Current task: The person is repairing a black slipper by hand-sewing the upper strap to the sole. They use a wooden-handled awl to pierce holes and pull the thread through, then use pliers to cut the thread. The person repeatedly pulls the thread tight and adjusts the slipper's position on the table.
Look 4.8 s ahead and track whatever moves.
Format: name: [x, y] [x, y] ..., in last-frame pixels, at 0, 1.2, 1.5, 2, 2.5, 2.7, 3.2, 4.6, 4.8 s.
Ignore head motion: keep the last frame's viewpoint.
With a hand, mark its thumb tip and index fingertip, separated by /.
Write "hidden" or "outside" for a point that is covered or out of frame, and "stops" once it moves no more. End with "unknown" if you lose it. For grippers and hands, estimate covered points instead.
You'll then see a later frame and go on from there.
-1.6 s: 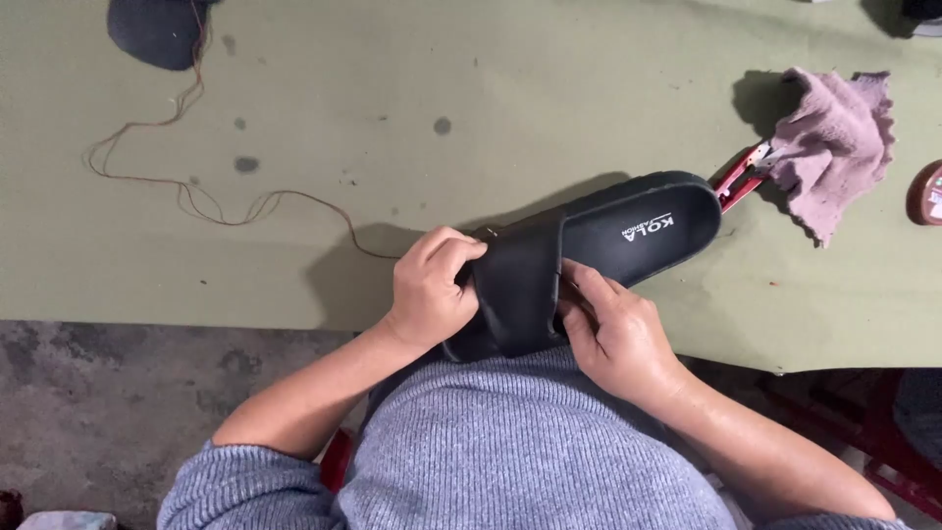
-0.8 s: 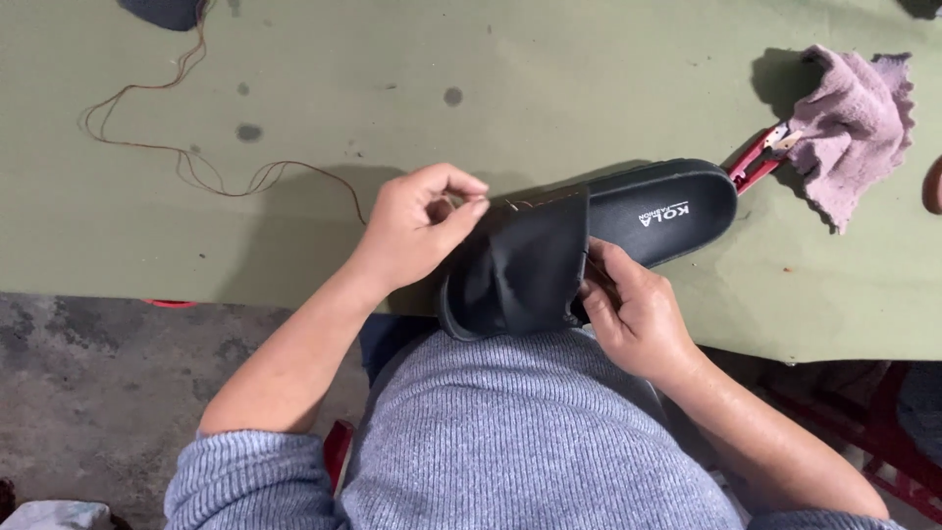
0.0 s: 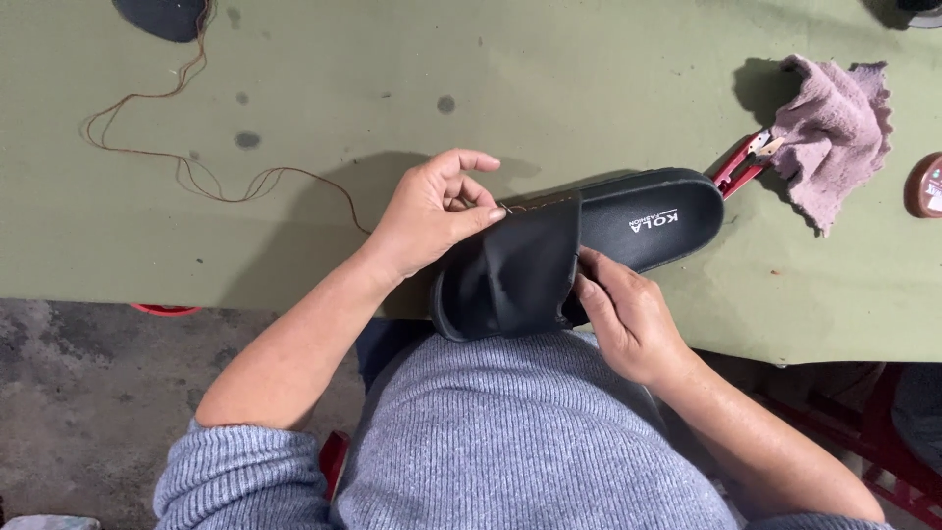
wooden-handled awl: [584, 275] [583, 273] [582, 272] [584, 274] [589, 284] [591, 289] [601, 289] [598, 304] [594, 291]
left hand: [495, 218]/[499, 165] [488, 203]/[489, 205] [486, 198]/[487, 203] [485, 214]/[492, 215] [491, 208]/[501, 213] [493, 208]/[502, 212] [498, 209]/[503, 209] [487, 197]/[491, 204] [493, 189]/[501, 197]
right hand: [579, 277]/[560, 260] [581, 275]/[561, 278] [578, 276]/[561, 275] [580, 273]/[563, 278] [576, 287]/[569, 273] [577, 294]/[576, 277] [594, 300]/[594, 276] [583, 308]/[581, 295] [578, 299]/[585, 294]

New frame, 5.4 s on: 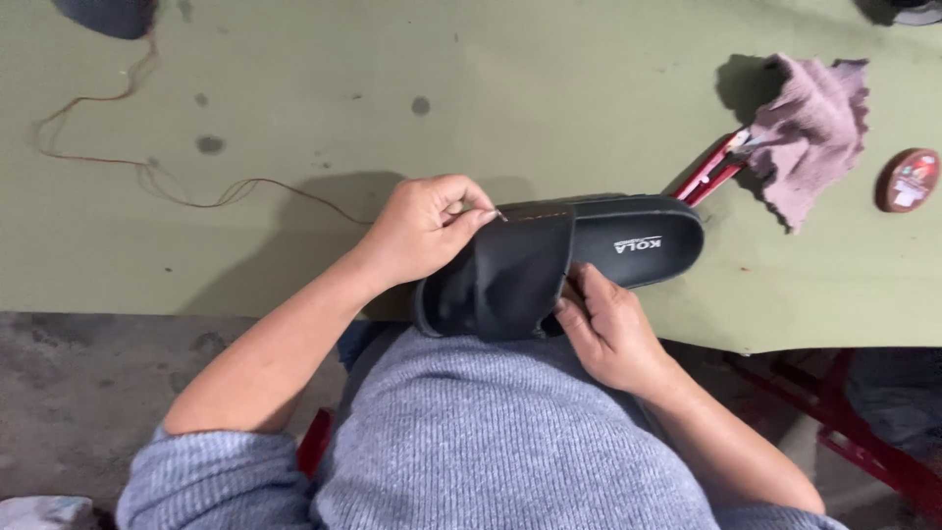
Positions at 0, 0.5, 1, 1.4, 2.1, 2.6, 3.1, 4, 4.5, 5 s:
wooden-handled awl: [573, 294] [575, 294] [568, 292] [571, 306] [579, 330] [581, 327] [581, 324] [574, 315] stops
left hand: [486, 214]/[493, 215] [481, 217]/[485, 222] [478, 214]/[480, 220] [466, 221]/[474, 222] [450, 260]/[478, 265] [462, 325]/[473, 259] [460, 287]/[476, 216] [447, 270]/[474, 215] [450, 265]/[470, 206] [454, 255]/[480, 228]
right hand: [559, 301]/[560, 292] [564, 301]/[556, 297] [556, 295]/[550, 292] [557, 312]/[554, 302] [569, 333]/[558, 344] [561, 330]/[552, 327] [564, 326]/[556, 335] [553, 312]/[548, 312] [550, 319]/[552, 295] [543, 321]/[551, 299]

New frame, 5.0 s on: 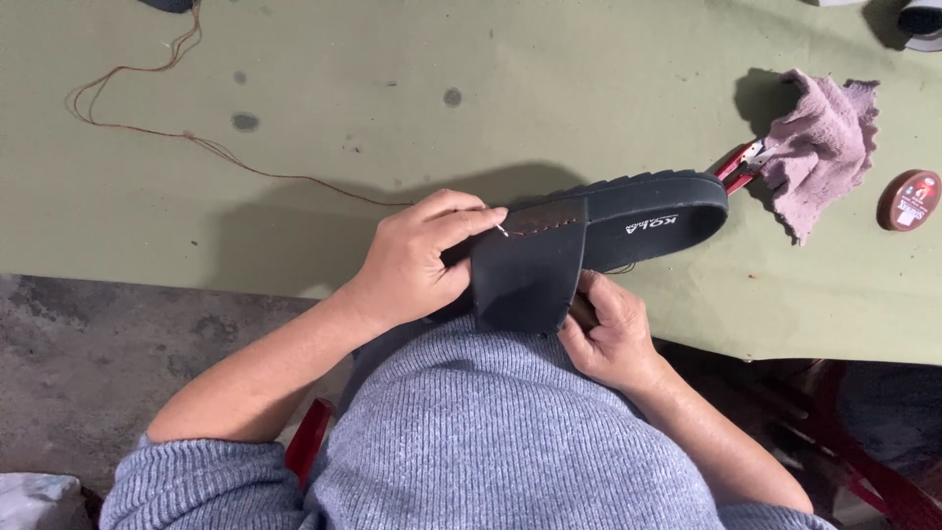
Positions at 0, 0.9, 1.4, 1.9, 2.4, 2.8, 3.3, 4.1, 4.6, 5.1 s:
black slide slipper: [565, 250] [566, 269] [571, 280] [571, 277] [571, 275] [565, 270] [565, 265] [566, 273] [555, 254] [582, 222]
wooden-handled awl: [581, 309] [585, 323] [587, 330] [583, 329] [586, 321] [571, 302] [571, 295] [575, 303] [575, 319] [594, 304]
left hand: [474, 242]/[503, 216] [472, 265]/[513, 226] [471, 277]/[522, 232] [465, 276]/[519, 229] [455, 271]/[520, 225] [451, 262]/[514, 214] [455, 256]/[515, 217] [460, 258]/[517, 220] [467, 249]/[483, 191] [468, 221]/[475, 185]
right hand: [555, 312]/[563, 292] [564, 330]/[568, 307] [571, 341]/[573, 313] [564, 342]/[571, 319] [577, 328]/[585, 310] [569, 323]/[568, 268] [572, 317]/[569, 261] [581, 327]/[569, 275] [583, 349]/[574, 293] [614, 346]/[601, 274]

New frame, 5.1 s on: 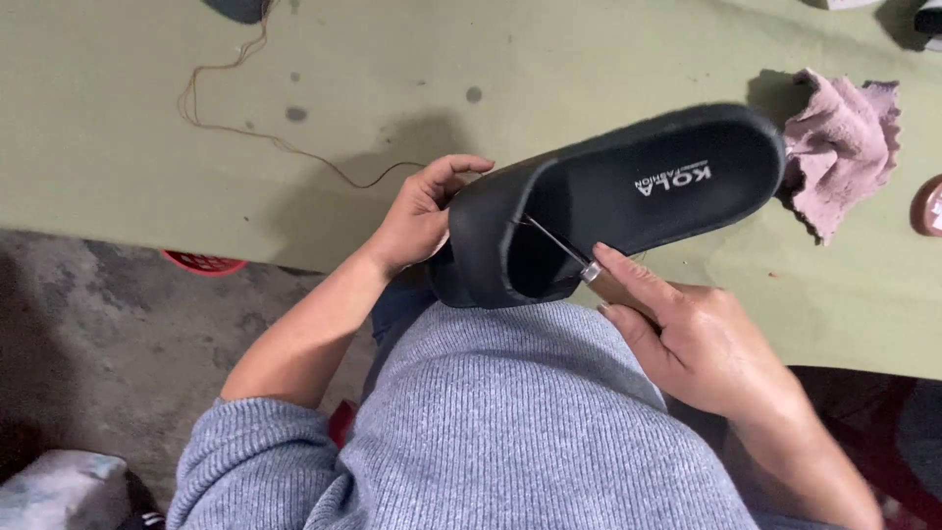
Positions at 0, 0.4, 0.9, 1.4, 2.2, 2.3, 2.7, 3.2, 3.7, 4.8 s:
black slide slipper: [589, 203] [589, 183] [582, 168] [527, 133] [548, 164] [543, 165] [540, 160] [545, 157] [527, 154] [529, 152]
wooden-handled awl: [596, 275] [629, 274] [695, 232] [729, 265] [758, 201] [762, 191] [819, 172] [773, 169] [791, 169] [791, 169]
long brown thread: [287, 149] [289, 138] [289, 135] [285, 135] [275, 126] [273, 126] [276, 123] [276, 123] [276, 128] [272, 122]
left hand: [483, 200]/[490, 168] [472, 197]/[469, 165] [467, 185]/[465, 160] [455, 175]/[448, 159] [465, 148]/[467, 126] [473, 139]/[472, 124] [430, 145]/[413, 95] [451, 191]/[447, 176] [449, 211]/[465, 174] [456, 203]/[466, 183]
right hand: [615, 314]/[603, 246] [605, 318]/[588, 248] [606, 278]/[612, 210] [656, 289]/[668, 235] [650, 220]/[663, 193] [646, 214]/[660, 187] [691, 193]/[711, 171] [641, 165]/[663, 148] [544, 184]/[562, 162] [547, 164]/[539, 152]

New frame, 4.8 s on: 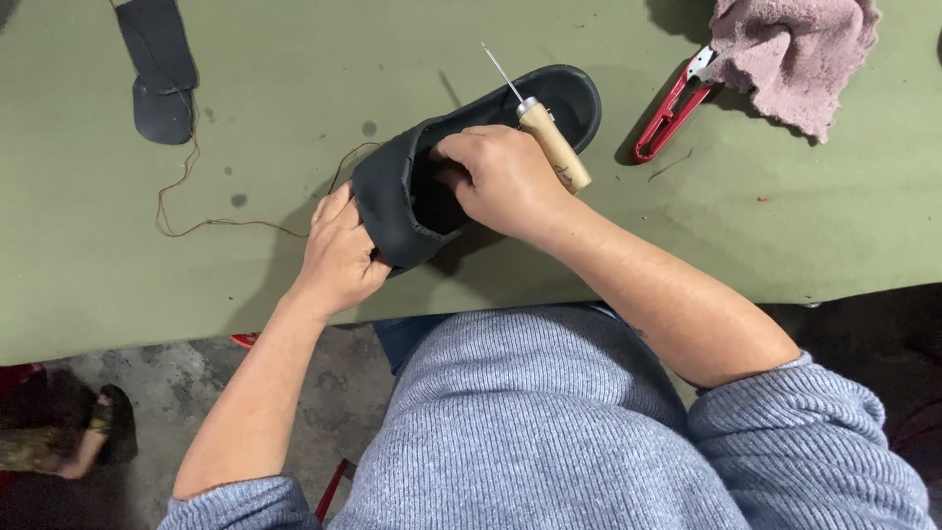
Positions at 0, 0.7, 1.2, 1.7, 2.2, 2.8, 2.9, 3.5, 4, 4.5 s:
black slide slipper: [449, 165] [439, 166] [440, 166] [441, 167] [442, 166] [440, 173] [443, 176] [462, 193] stops
wooden-handled awl: [539, 121] [539, 121] [539, 121] [539, 121] [539, 121] [539, 121] [539, 121] [509, 156] [500, 163] [461, 169]
long brown thread: [203, 222] [200, 222] [201, 222] [202, 222] [202, 222] [200, 223] [204, 225] [186, 230] stops
left hand: [394, 235]/[399, 214] [399, 233]/[397, 215] [399, 235]/[399, 215] [400, 234]/[397, 217] [400, 234]/[400, 215] [376, 226]/[377, 239] [370, 223]/[376, 239] [336, 204]/[337, 195] [368, 204]/[361, 220] [417, 254]/[412, 211]
right hand: [452, 173]/[439, 165] [445, 180]/[444, 172] [435, 180]/[441, 175] [435, 177]/[440, 178] [438, 172]/[451, 180] [443, 139]/[446, 142] [450, 143]/[453, 149] [506, 221]/[539, 134] [481, 193]/[517, 135] [473, 180]/[497, 127]

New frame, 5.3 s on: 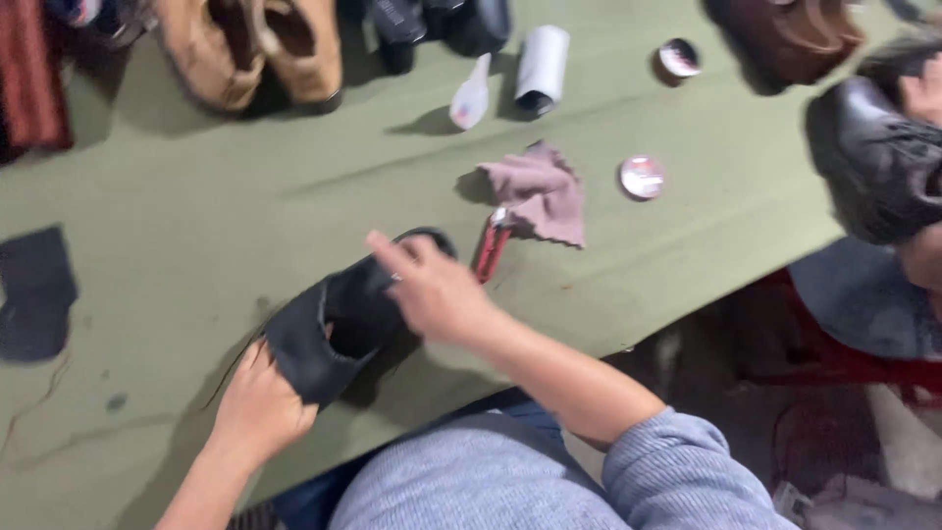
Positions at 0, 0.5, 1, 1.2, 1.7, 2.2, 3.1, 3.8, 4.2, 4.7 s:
black slide slipper: [353, 321] [359, 311] [360, 312] [365, 311] stops
wooden-handled awl: [397, 277] [415, 300] [459, 268] [434, 291] [377, 323] stops
left hand: [310, 392]/[316, 334] [316, 377]/[334, 322] [319, 380]/[317, 336] [318, 378]/[317, 334] [322, 376]/[324, 340] [323, 380]/[323, 346] stops
right hand: [395, 292]/[373, 238] [406, 322]/[417, 281] [462, 290]/[459, 252] [452, 309]/[444, 269] [415, 342]/[388, 320] stops

